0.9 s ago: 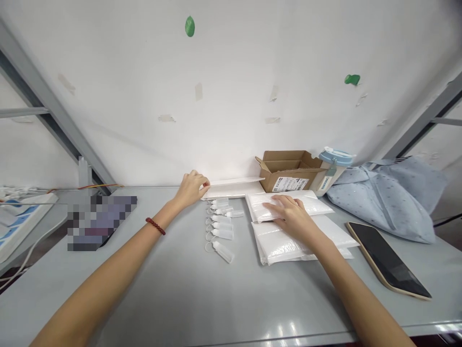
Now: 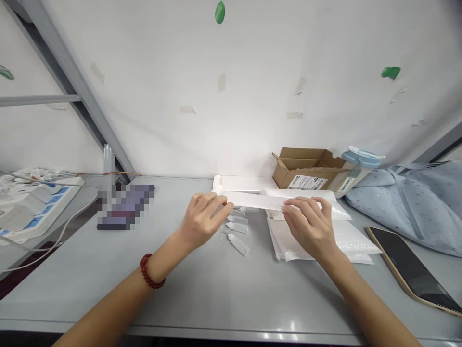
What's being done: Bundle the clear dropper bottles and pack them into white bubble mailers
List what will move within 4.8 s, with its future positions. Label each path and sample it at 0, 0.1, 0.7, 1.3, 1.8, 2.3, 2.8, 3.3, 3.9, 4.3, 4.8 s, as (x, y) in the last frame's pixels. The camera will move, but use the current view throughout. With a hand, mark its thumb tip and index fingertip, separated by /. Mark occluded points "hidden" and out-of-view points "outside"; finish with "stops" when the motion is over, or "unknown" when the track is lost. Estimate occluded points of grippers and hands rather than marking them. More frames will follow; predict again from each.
white bubble mailer: (257, 200) (258, 196) (261, 196) (303, 228) (311, 231) (316, 225) (317, 230) (309, 235) (317, 231) (320, 230) (321, 234)
clear dropper bottle: (238, 245) (238, 245) (238, 245) hidden hidden (239, 246) (241, 254) (249, 235) hidden hidden hidden
left hand: (220, 203)/(230, 208) (222, 202)/(228, 204) (220, 196)/(217, 185) (255, 230)/(256, 234) (262, 251)/(244, 265) (236, 234)/(235, 238) (231, 258)/(230, 257) (249, 241)/(246, 241) (226, 220)/(229, 222) (224, 229)/(226, 234) (230, 225)/(231, 231)
right hand: (290, 208)/(285, 210) (292, 208)/(288, 212) (291, 209)/(283, 206) (266, 247)/(265, 204) (280, 253)/(279, 221) (281, 227)/(283, 199) (275, 229)/(270, 205) (271, 241)/(258, 218) (276, 224)/(274, 204) (280, 218)/(281, 200) (276, 230)/(268, 211)

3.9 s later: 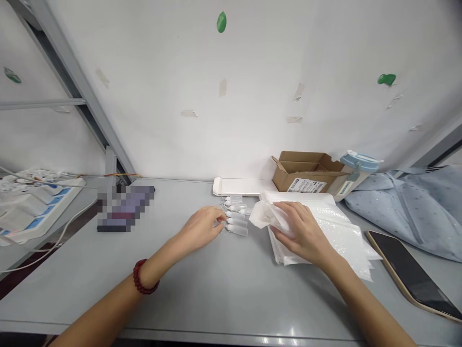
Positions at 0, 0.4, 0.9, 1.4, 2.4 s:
white bubble mailer: (316, 234) (320, 233) (321, 237) (310, 244) (300, 246)
left hand: (225, 223)/(229, 224) (224, 231)/(226, 237) (230, 228)/(231, 233) (249, 239)/(255, 245) (253, 250)/(255, 240)
right hand: (276, 227)/(273, 207) (280, 221)/(280, 203) (276, 233)/(268, 214) (268, 247)/(254, 229) (270, 254)/(255, 229)

